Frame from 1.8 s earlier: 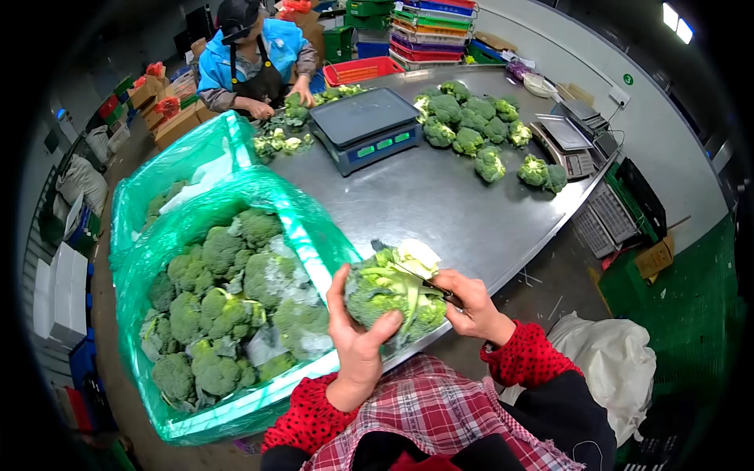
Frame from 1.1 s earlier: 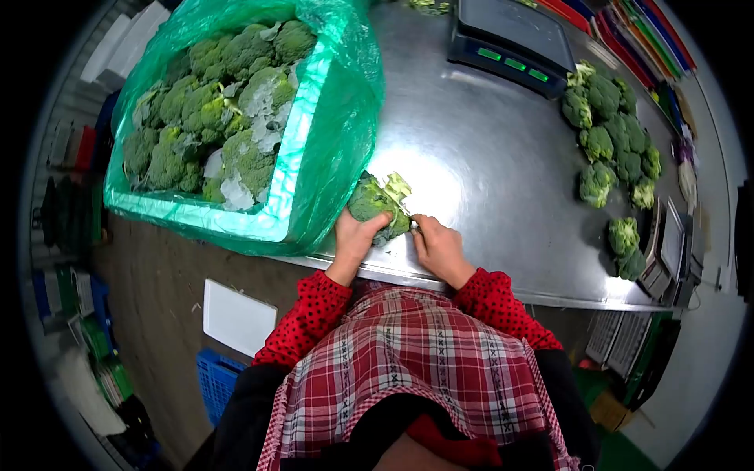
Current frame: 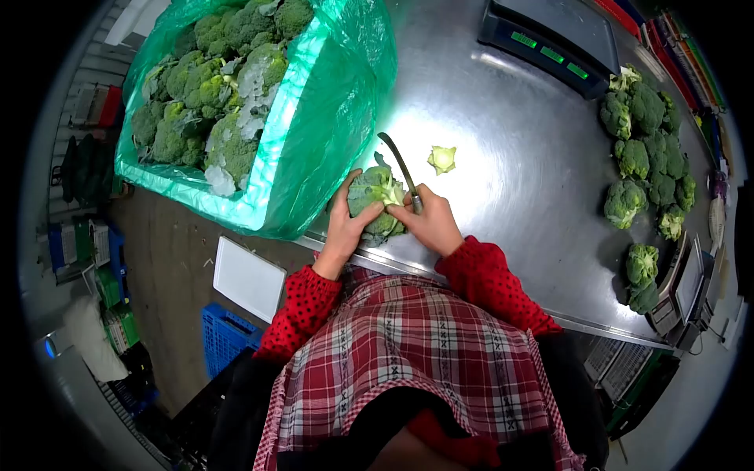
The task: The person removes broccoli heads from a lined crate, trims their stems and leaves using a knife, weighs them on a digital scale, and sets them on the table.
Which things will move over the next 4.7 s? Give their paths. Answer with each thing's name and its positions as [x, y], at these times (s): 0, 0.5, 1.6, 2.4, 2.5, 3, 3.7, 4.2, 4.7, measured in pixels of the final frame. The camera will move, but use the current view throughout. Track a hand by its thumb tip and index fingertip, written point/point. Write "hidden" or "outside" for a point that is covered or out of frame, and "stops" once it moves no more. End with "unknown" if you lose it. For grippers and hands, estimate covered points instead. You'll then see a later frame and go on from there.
curved knife: [402, 168] [391, 181] [480, 187] [572, 332] [566, 344] [607, 354] [687, 344] [687, 330] [687, 319]
broccoli head: [376, 200] [361, 208] [399, 171] [586, 202] [612, 205] [686, 260] [667, 257] stops
left hand: [382, 207]/[360, 177] [372, 201]/[370, 176] [425, 193]/[406, 158] [629, 219]/[620, 215] [654, 232]/[637, 220] [694, 302]/[709, 286] [698, 299]/[709, 276] [688, 312]/[707, 291] [693, 283]/[698, 262]
right hand: [394, 210]/[409, 204] [404, 222]/[401, 220] [452, 203]/[447, 209] [552, 344]/[555, 335] [550, 356]/[551, 347] [599, 360]/[600, 356] [679, 343]/[680, 342] [678, 334]/[680, 335] [677, 319]/[675, 315]

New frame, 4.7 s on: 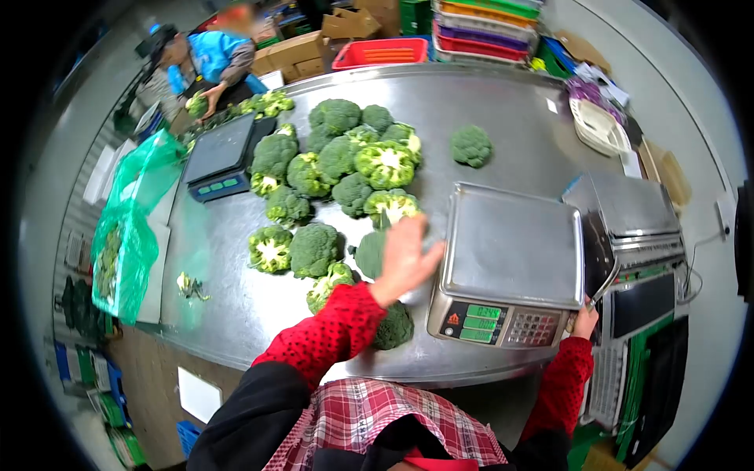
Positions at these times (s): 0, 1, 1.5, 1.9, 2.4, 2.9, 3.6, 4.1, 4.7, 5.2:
curved knife: [604, 284] hidden hidden [227, 249] [297, 243] [250, 255] [141, 290] [165, 314] [147, 281] [172, 316]
silver digital scale: [509, 265] [416, 258] [234, 279] [195, 265] [219, 256] stops
broccoli head: hidden hidden hidden hidden hidden [83, 275] [101, 268] [105, 268] [85, 275] [147, 300]
left hand: [444, 249]/[424, 216] [294, 278]/[314, 264] [185, 302]/[193, 297] [156, 273]/[165, 271] [175, 256]/[182, 256] [107, 275]/[106, 268] [114, 266]/[105, 266] [113, 263]/[104, 267] [93, 276]/[87, 278] [158, 303]/[150, 300]
right hand: [581, 298]/[578, 295] [545, 318]/[550, 303] [257, 280]/[277, 262] [217, 270]/[223, 265] [283, 262]/[291, 258] [244, 255]/[250, 244] [142, 300]/[142, 293] [166, 327]/[171, 321] [148, 297]/[146, 285] [173, 325]/[172, 311]

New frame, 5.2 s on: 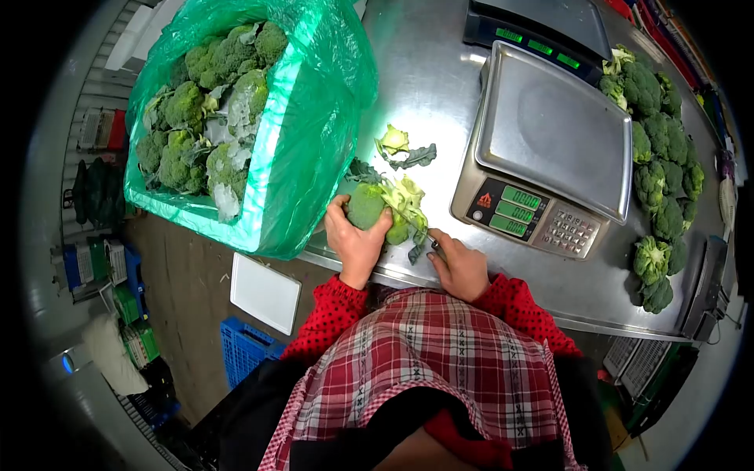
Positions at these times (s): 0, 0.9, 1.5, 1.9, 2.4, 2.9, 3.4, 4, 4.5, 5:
curved knife: [429, 239] [423, 201] [425, 213] [435, 217] [429, 203] [462, 205] [469, 216] [582, 251] [579, 251] [623, 179]
broccoli head: [382, 208] [402, 193] [398, 201] [370, 218] [372, 230] [378, 207] [389, 196] [532, 136] [532, 136] [568, 158]
cut broccoli stem with leaves: hidden hidden hidden [421, 189] [429, 178] hidden hidden [416, 151] [381, 142] [373, 183]
left hand: [385, 210]/[346, 200] [405, 198]/[380, 179] [394, 198]/[371, 182] [368, 224]/[341, 204] [339, 241]/[351, 210] [328, 219]/[352, 179] [334, 202]/[365, 162] [504, 164]/[520, 102] [401, 162]/[390, 146] [564, 174]/[563, 135]
right hand: [432, 257]/[431, 231] [439, 224]/[435, 207] [440, 237]/[441, 225] [444, 252]/[453, 237] [435, 237]/[440, 208] [457, 239]/[461, 226] [463, 250]/[465, 240] [549, 272]/[553, 263] [548, 271]/[549, 262] [587, 199]/[591, 186]

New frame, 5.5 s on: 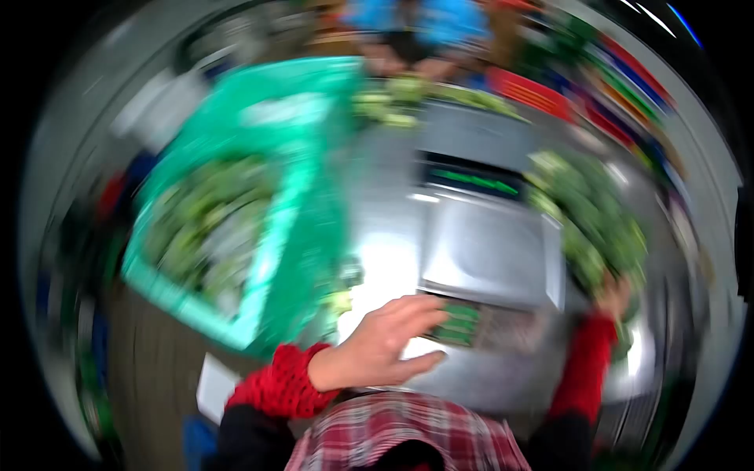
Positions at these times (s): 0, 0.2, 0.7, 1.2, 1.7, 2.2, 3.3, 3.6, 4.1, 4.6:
curved knife: [614, 313] [634, 322] [505, 259] [515, 311] [485, 301] [395, 341] [372, 327] [384, 317] [412, 303] [513, 318]
broccoli head: [615, 268] [612, 308] hidden hidden hidden hidden hidden hidden hidden hidden
broccoli head: hidden [164, 192] [250, 166] [248, 164] [197, 159] [328, 317] [352, 334] [340, 338] [346, 326] [454, 259]
left hand: [436, 354]/[448, 316] [262, 213]/[253, 188] [233, 174]/[238, 140] [229, 178]/[232, 141] [201, 178]/[194, 136] [314, 344]/[299, 282] [356, 341]/[329, 322] [305, 345]/[323, 321] [351, 356]/[342, 319] [446, 303]/[481, 283]
right hand: [624, 295]/[617, 291] [616, 317]/[616, 310] [490, 289]/[495, 279] [495, 335]/[501, 327] [465, 333]/[469, 322] [392, 351]/[393, 330] [388, 344]/[391, 339] [388, 342]/[392, 330] [385, 355]/[380, 351] [478, 336]/[480, 325]

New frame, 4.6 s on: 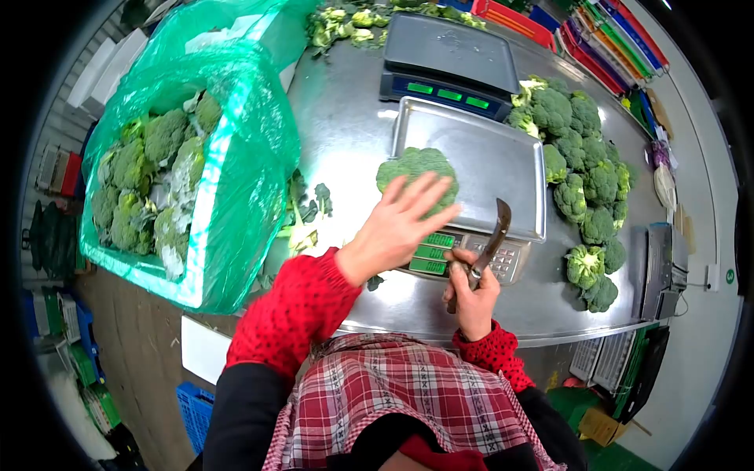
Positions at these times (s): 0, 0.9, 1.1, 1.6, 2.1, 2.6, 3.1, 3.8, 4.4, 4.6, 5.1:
curved knife: [492, 241] [471, 182] [529, 217] [495, 224] [460, 230] [425, 237] [359, 279] [367, 280] [373, 281] [422, 271] [512, 248]
broccoli head: [416, 179] [427, 189] [481, 218] [573, 283] [552, 247] stops
broccoli head: [167, 135] [167, 135] [167, 135] [167, 135] [169, 126] [149, 157] [312, 295] [319, 292] [317, 272] [407, 182] [434, 179]
left hand: [414, 230]/[453, 204] [406, 230]/[413, 161] [464, 261]/[492, 225] [409, 277]/[420, 224] [187, 118]/[149, 121] [133, 183]/[115, 154] [320, 313]/[284, 287] [329, 309]/[291, 285] [332, 305]/[285, 254] [408, 220]/[426, 164] [379, 293]/[371, 267]
right hand: [455, 266]/[456, 252] [445, 216]/[464, 195] [499, 241]/[502, 218] [575, 298]/[548, 284] [565, 282]/[575, 283] [409, 269]/[413, 253] [355, 291]/[349, 267] [362, 304]/[365, 299] [379, 308]/[385, 300] [412, 297]/[419, 291] [473, 271]/[495, 255]

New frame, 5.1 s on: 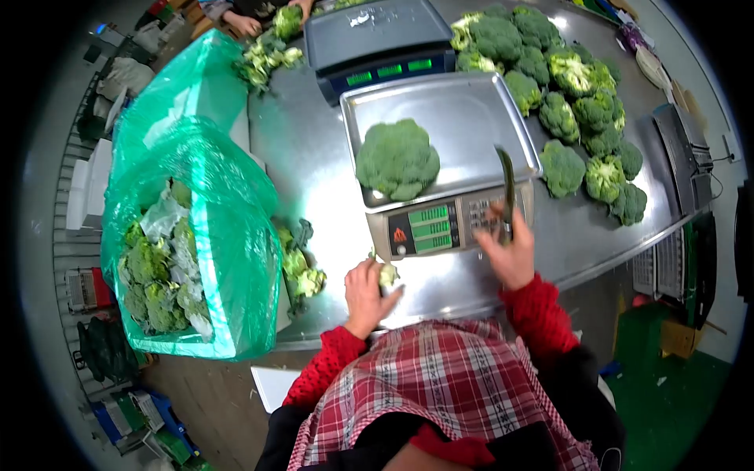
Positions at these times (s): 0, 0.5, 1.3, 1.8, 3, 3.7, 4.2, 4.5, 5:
curved knife: [507, 192] hidden hidden hidden [382, 291] [405, 231] [513, 209] [457, 126] [496, 114]
broccoli head: [397, 159] [400, 151] [611, 146] stops
broccoli head: [180, 193] [181, 191] [181, 188] [160, 199] [349, 305] [331, 261] [406, 165] [406, 165] [458, 141]
cut broccoli stem piece: [385, 274] [364, 268] [334, 259] [334, 259] [334, 259] hidden hidden hidden hidden
cut broccoli stem piece: hidden hidden hidden hidden hidden [377, 270] [377, 270] [377, 270] [352, 250]
left hand: [401, 286]/[382, 265] [370, 278]/[353, 257] [193, 194]/[172, 171] [168, 199]/[137, 202] [355, 312]/[334, 300] [347, 286]/[305, 233] [353, 226]/[315, 193] [385, 280]/[352, 246] [354, 253]/[338, 234]
right hand: [475, 232]/[493, 206] [399, 198]/[409, 126] [616, 149]/[614, 157] [574, 179]/[581, 171] [404, 299]/[402, 293] [407, 260]/[408, 252] [490, 237]/[496, 224] [429, 192]/[468, 129] [476, 144]/[477, 134]

